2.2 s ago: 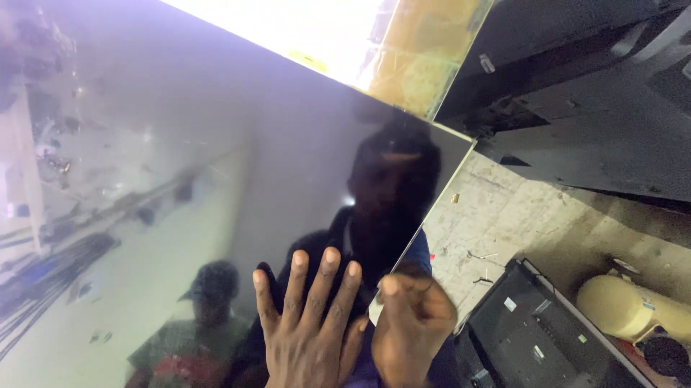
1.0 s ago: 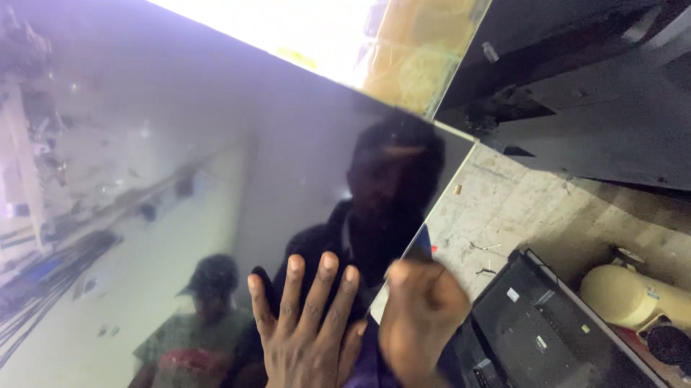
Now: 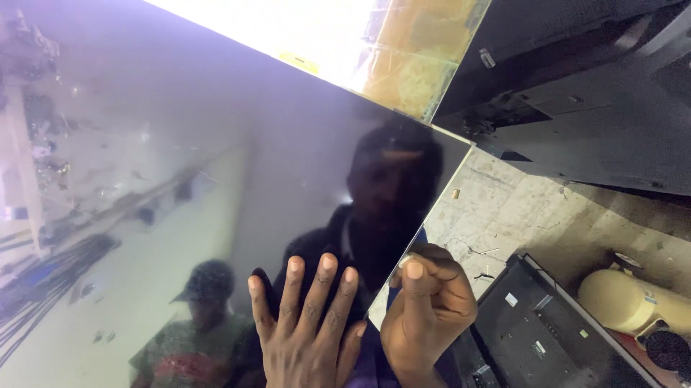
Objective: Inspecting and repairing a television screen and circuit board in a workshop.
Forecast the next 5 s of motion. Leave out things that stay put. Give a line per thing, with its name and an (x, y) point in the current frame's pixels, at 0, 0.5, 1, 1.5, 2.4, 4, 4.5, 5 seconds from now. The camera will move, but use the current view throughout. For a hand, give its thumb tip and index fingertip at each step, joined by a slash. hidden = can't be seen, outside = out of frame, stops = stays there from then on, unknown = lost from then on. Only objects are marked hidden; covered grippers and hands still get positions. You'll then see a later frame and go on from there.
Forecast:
small pale abrasive piece: (407, 260) (400, 267) (396, 264) (384, 271) (402, 271) hidden hidden hidden
left hand: (367, 322)/(354, 272) (364, 325)/(352, 271) (366, 322)/(352, 272) (364, 325)/(351, 271) (365, 325)/(358, 273) (363, 320)/(352, 283) (365, 314)/(361, 279) (265, 287)/(240, 251)
right hand: (413, 264)/(411, 270) (397, 273)/(399, 266) (393, 272)/(401, 268) (391, 274)/(395, 277) (405, 280)/(402, 275) unknown

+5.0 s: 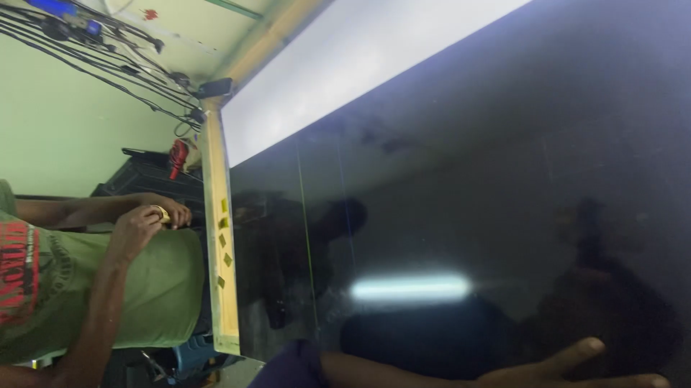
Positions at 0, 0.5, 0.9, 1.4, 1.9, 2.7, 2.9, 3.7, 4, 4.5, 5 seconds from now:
small pale abrasive piece: hidden hidden (523, 376) (526, 375) (549, 368) (570, 362) (516, 376) (517, 377) (521, 374) (511, 374) (533, 367)
left hand: (425, 317)/(436, 283) (342, 263)/(351, 244) (629, 317)/(690, 287) (619, 311)/outside (624, 303)/outside (622, 305)/outside (621, 311)/outside (622, 313)/outside (619, 312)/outside (618, 312)/outside (619, 314)/outside
right hand: (531, 378)/(531, 379) (542, 381)/(543, 381) (536, 376)/(528, 387) (539, 377)/outside (556, 371)/(558, 381) (583, 365)/(571, 372) (526, 379)/(526, 381) (527, 380)/(522, 384) (530, 376)/(528, 383) (513, 380)/outside (540, 371)/(542, 386)

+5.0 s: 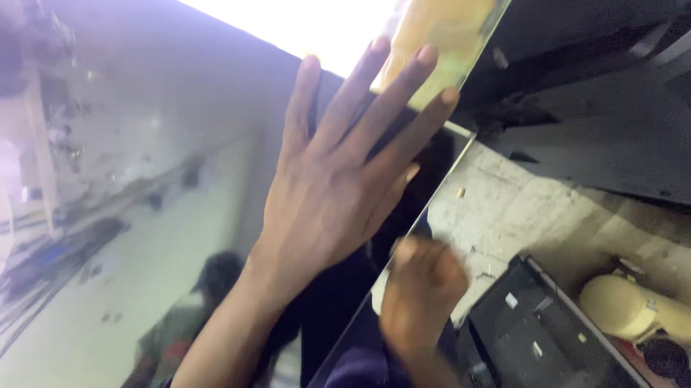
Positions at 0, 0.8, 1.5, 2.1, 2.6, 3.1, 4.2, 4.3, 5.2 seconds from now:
small pale abrasive piece: (397, 247) (403, 238) (375, 276) (380, 271) (376, 277) (400, 240) (408, 226) (382, 263) (373, 277)
right hand: (406, 244)/(409, 260) (410, 234)/(413, 243) (383, 274)/(385, 277) (391, 266)/(391, 275) (382, 275)/(387, 282) (429, 233)/(420, 270) (416, 223)/(419, 229) (389, 262)/(392, 266) (377, 279)/(385, 280)

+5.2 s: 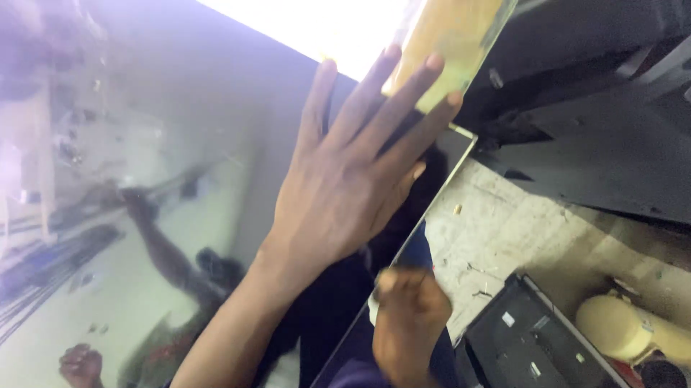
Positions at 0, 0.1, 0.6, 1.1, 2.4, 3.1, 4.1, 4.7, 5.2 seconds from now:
small pale abrasive piece: (379, 278) (388, 265) (380, 274) (405, 240) (381, 274) (405, 241) (382, 274) (396, 255) (376, 284)
right hand: (382, 280)/(391, 282) (409, 261)/(404, 276) (388, 274)/(392, 277) (412, 237)/(417, 249) (381, 280)/(395, 275) (408, 239)/(415, 248) (395, 265)/(400, 280) (396, 263)/(403, 266) (394, 273)/(398, 280)

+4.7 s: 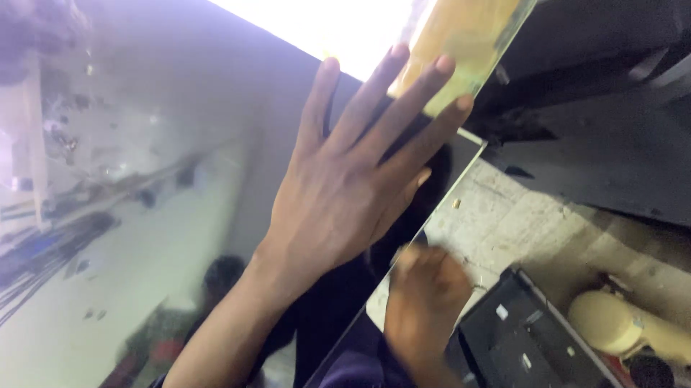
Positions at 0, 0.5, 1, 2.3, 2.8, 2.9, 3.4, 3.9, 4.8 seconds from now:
small pale abrasive piece: (398, 255) (378, 284) (385, 273) (405, 241) (376, 281) (409, 240) (383, 274) (378, 283) (377, 280)
right hand: (398, 263)/(405, 266) (397, 273)/(400, 280) (404, 268)/(404, 270) (408, 253)/(413, 270) (393, 271)/(395, 284) (413, 251)/(422, 274) (391, 268)/(396, 276) (391, 273)/(402, 289) (390, 270)/(391, 278)

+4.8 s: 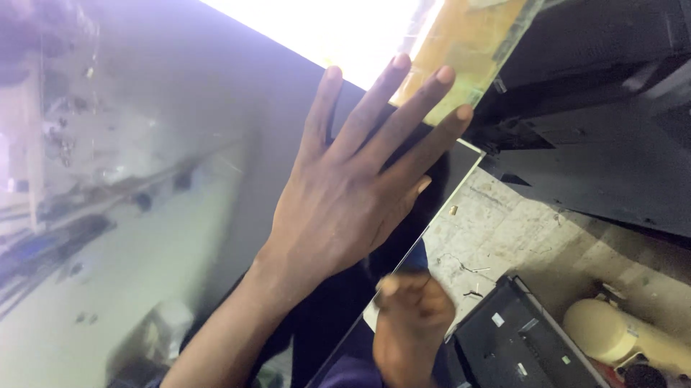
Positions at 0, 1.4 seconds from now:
small pale abrasive piece: (381, 283) (401, 270)
left hand: (421, 171)/(465, 108) (270, 87)/(282, 41)
right hand: (394, 274)/(395, 282) (407, 267)/(412, 273)

